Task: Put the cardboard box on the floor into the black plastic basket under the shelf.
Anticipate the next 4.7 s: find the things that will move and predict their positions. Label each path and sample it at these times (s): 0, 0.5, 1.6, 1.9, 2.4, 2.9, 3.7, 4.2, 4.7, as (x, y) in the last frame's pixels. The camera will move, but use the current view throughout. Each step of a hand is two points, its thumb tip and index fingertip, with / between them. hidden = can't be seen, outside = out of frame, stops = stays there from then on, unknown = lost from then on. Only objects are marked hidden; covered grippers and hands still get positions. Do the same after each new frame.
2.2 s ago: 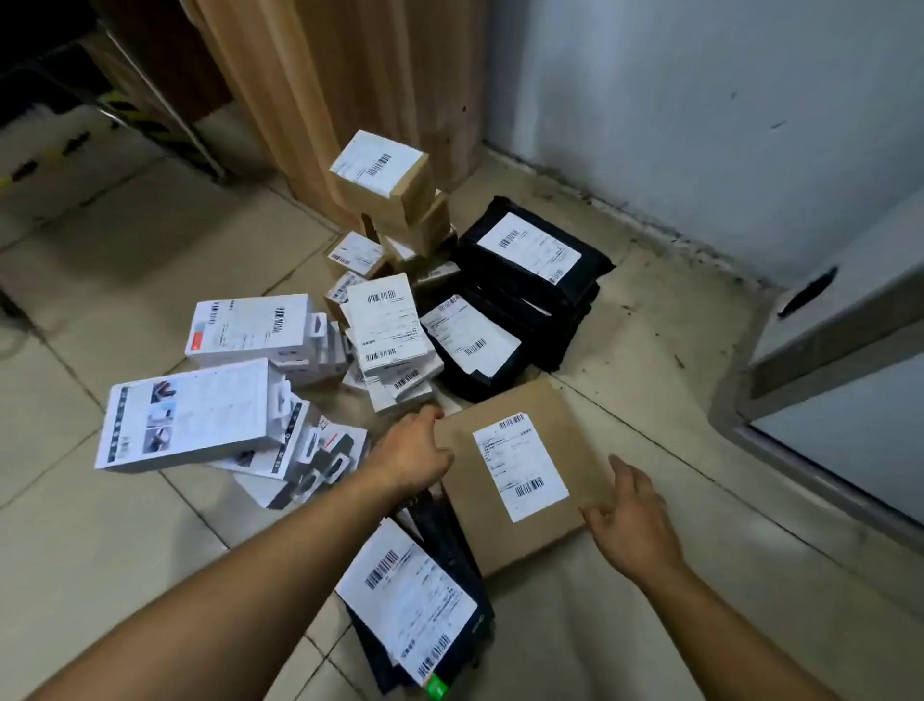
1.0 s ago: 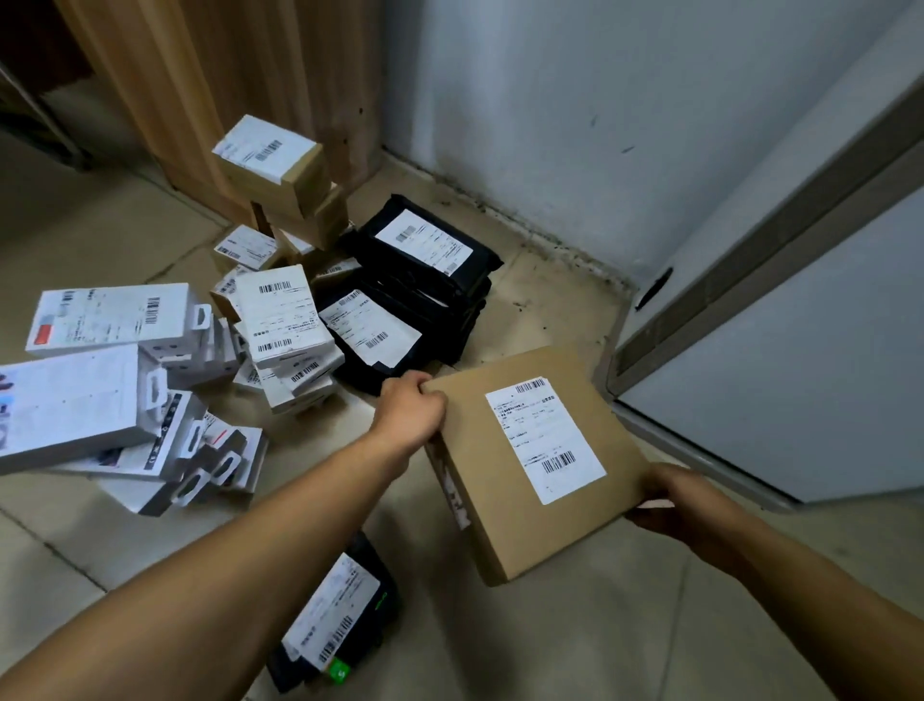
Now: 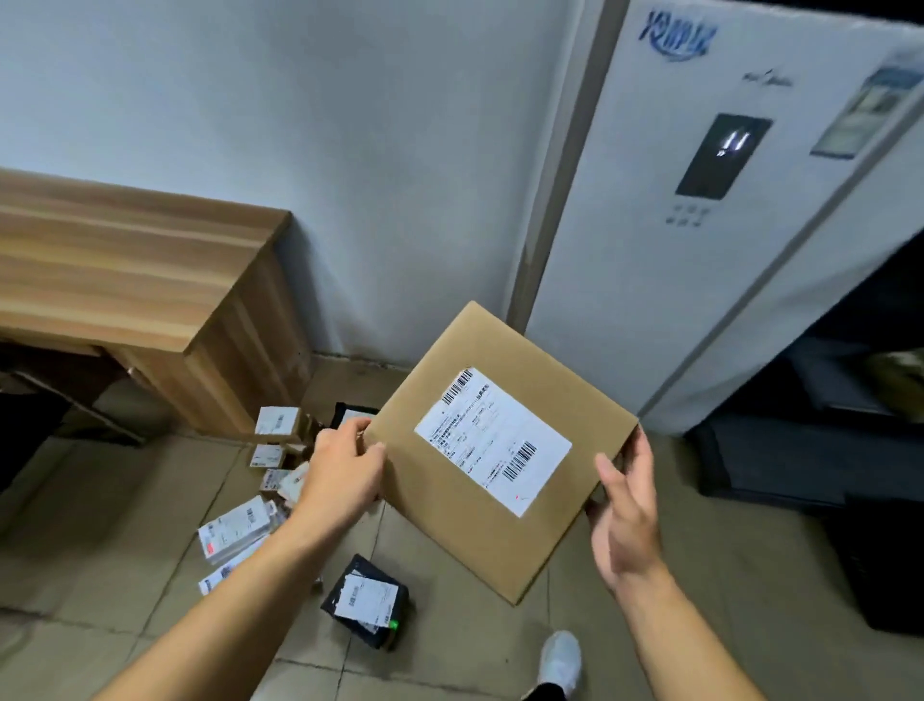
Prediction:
flat brown cardboard box: (498, 445) (849, 479) outside outside outside outside outside outside outside
left hand: (375, 440)/(384, 419) (666, 463)/(649, 416) outside outside outside outside outside outside outside
right hand: (594, 460)/(618, 419) (902, 518)/outside outside outside outside outside outside outside outside

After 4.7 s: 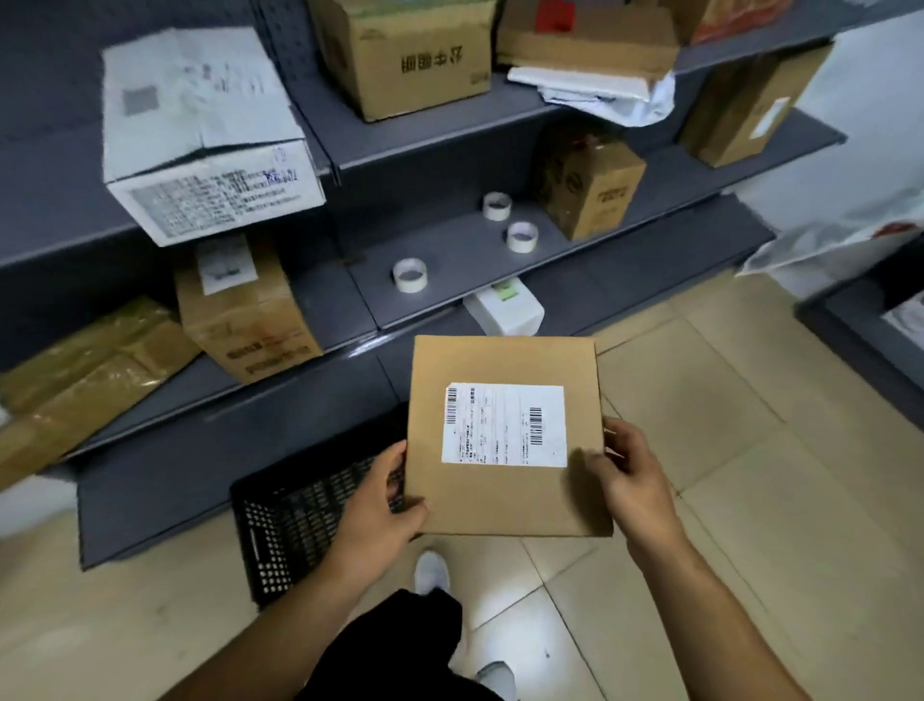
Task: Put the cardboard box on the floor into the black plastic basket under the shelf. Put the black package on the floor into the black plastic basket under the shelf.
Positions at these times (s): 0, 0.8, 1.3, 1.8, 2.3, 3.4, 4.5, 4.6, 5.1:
flat brown cardboard box: (505, 432) (515, 399) (499, 412) (503, 434) (503, 424) (530, 328) hidden hidden hidden
left hand: (422, 510)/(415, 448) (473, 440)/(469, 410) (478, 441)/(475, 424) (493, 462)/(490, 447) (500, 447)/(485, 421) (365, 336)/(301, 297) unknown
right hand: (590, 458)/(595, 424) (553, 377)/(555, 366) (528, 399)/(528, 391) (528, 448)/(519, 417) (516, 431)/(514, 405) (370, 312)/(338, 279) unknown

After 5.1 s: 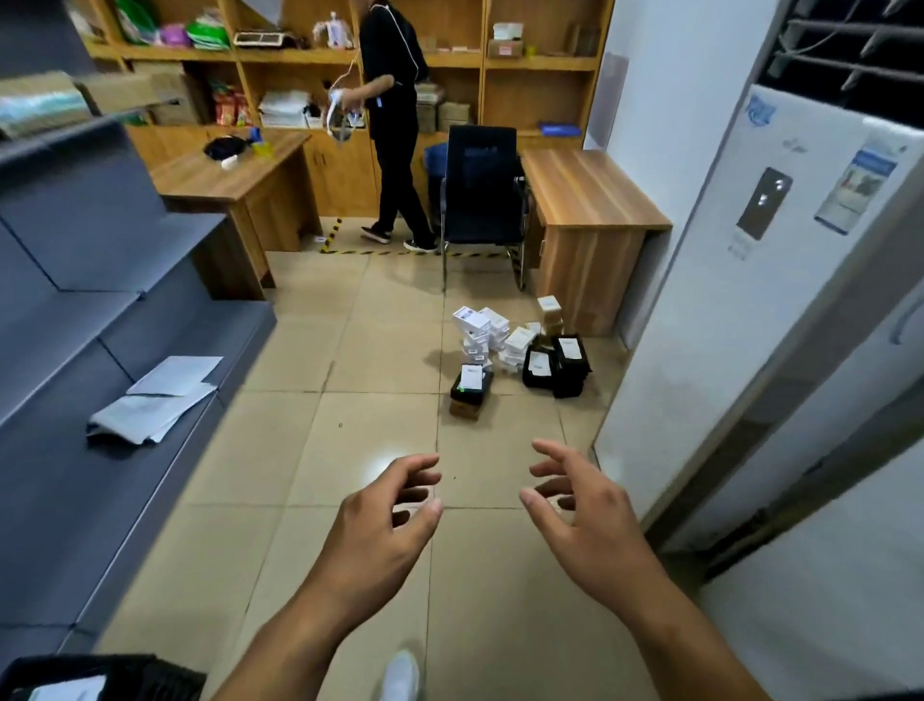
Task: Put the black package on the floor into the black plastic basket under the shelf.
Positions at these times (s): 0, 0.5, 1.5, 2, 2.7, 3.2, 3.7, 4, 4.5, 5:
black package with white label: (570, 350) (570, 350) (570, 350) (570, 350) (570, 350) (610, 346) (611, 357) (602, 339) (604, 245) (609, 237)
black package with white label: hidden hidden hidden hidden hidden (569, 351) (567, 356) (575, 326) (577, 226) (582, 214)
left hand: (435, 502)/(442, 463) (448, 296)/(456, 286) (511, 256)/(516, 245) (516, 285)/(519, 283) (548, 350)/(550, 346) (576, 356)/(557, 348) (578, 367)/(560, 349) (579, 336)/(572, 318) (580, 235)/(578, 220) (580, 221)/(588, 209)
right hand: (521, 492)/(532, 436) (516, 334)/(529, 311) (548, 266)/(564, 259) (552, 314)/(571, 313) (556, 357)/(576, 345) (598, 351)/(620, 346) (599, 361)/(620, 356) (588, 339)/(612, 338) (583, 244)/(613, 245) (588, 231)/(622, 239)

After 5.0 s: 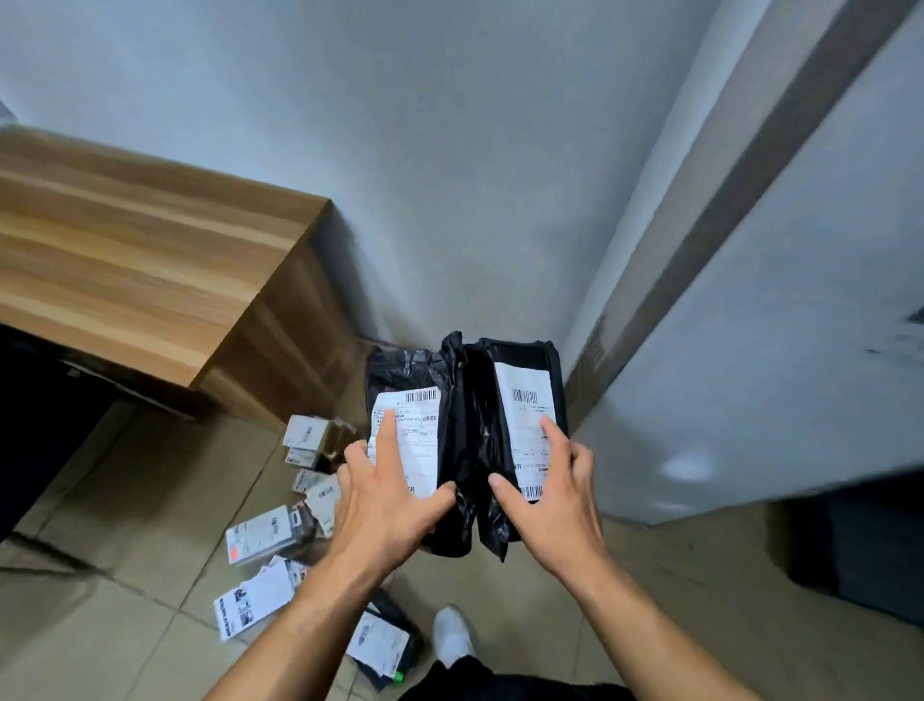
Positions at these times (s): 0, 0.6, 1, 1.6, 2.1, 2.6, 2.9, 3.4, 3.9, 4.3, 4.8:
black package with white label: (520, 434) outside outside outside hidden hidden hidden hidden outside outside outside
black package with white label: (414, 445) (882, 629) outside outside outside outside outside outside outside outside outside
left hand: (454, 482)/(386, 408) outside outside outside outside unknown
right hand: (495, 480)/(549, 416) outside outside unknown

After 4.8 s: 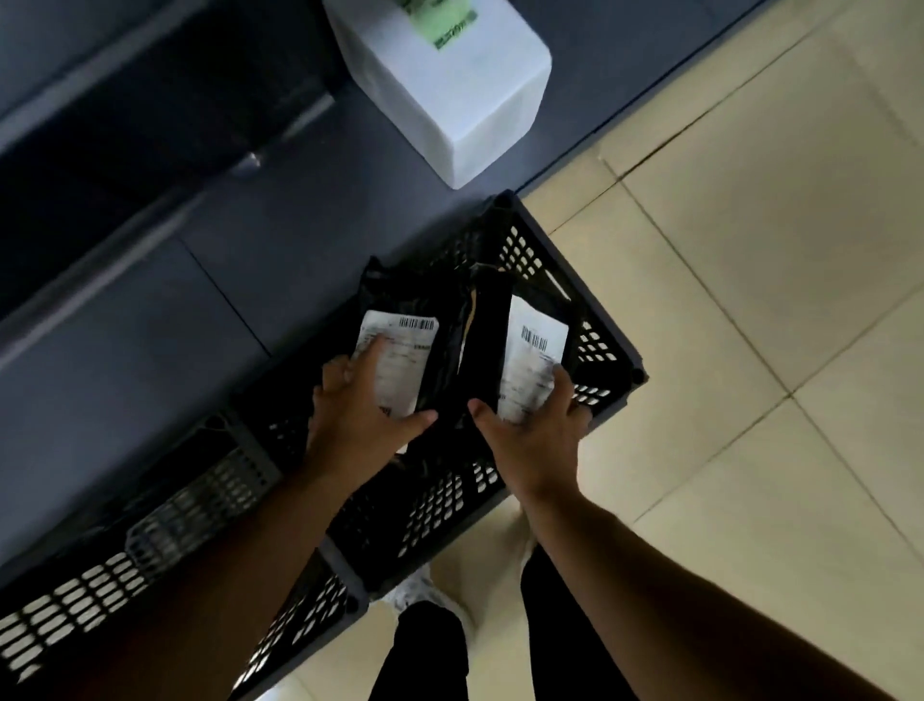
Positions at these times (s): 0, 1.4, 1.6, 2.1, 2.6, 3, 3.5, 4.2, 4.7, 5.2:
black package with white label: (520, 364) (524, 376) (524, 372) (513, 386) (513, 386) (513, 386) hidden hidden hidden hidden
black package with white label: (404, 361) (487, 337) (495, 329) (467, 342) (467, 342) (467, 342) hidden hidden hidden hidden
left hand: (432, 416)/(380, 334) (482, 381)/(491, 320) (486, 368)/(499, 315) (407, 446)/(409, 338) unknown
right hand: (473, 404)/(554, 367) (493, 390)/(557, 357) (495, 389)/(557, 350) (481, 426)/(526, 345) unknown

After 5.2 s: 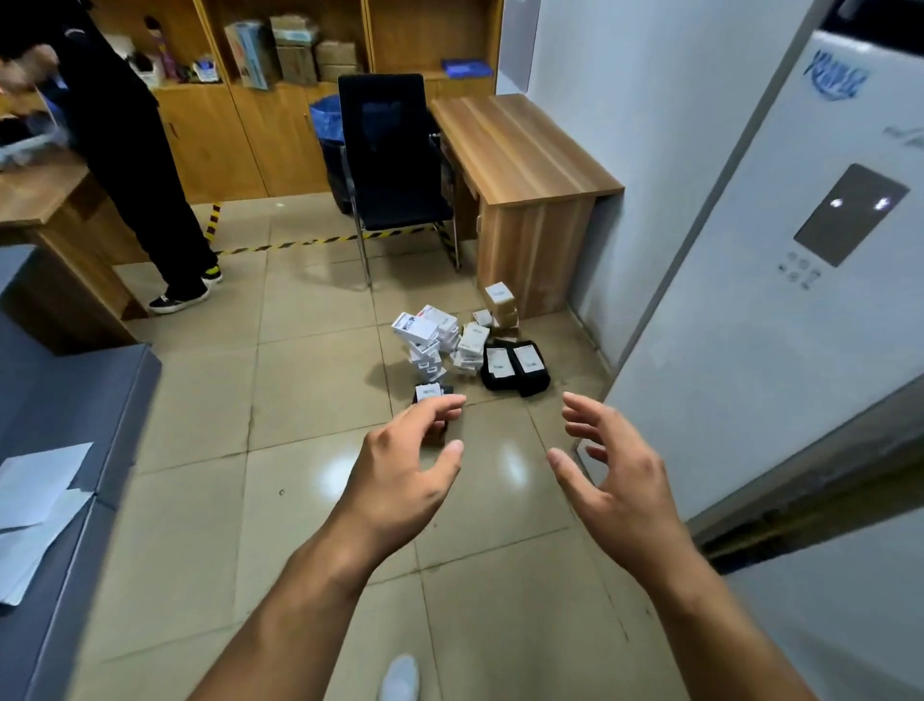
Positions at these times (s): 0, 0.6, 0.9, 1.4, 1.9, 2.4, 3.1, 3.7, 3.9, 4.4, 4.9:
black package with white label: (528, 360) (528, 360) (528, 360) (528, 360) (528, 360) (528, 360) (559, 354) (547, 323) (545, 281) (571, 190) (627, 158)
black package with white label: (498, 363) (498, 363) (498, 363) (498, 363) (498, 363) (498, 363) (497, 360) (509, 323) (511, 279) (528, 174) (576, 141)
left hand: (453, 447)/(466, 405) (550, 262)/(560, 239) (548, 239)/(550, 227) (509, 243)/(510, 234) (498, 308)/(497, 297) (506, 368)/(500, 359) (518, 371)/(490, 361) (523, 337)/(496, 323) (529, 288)/(495, 280) (535, 198)/(516, 167) (570, 169)/(572, 133)
right hand: (549, 453)/(566, 393) (593, 289)/(606, 257) (572, 261)/(578, 238) (545, 254)/(556, 240) (522, 334)/(534, 323) (515, 362)/(530, 345) (550, 366)/(567, 353) (537, 330)/(554, 322) (531, 286)/(554, 280) (539, 201)/(574, 186) (589, 174)/(638, 150)

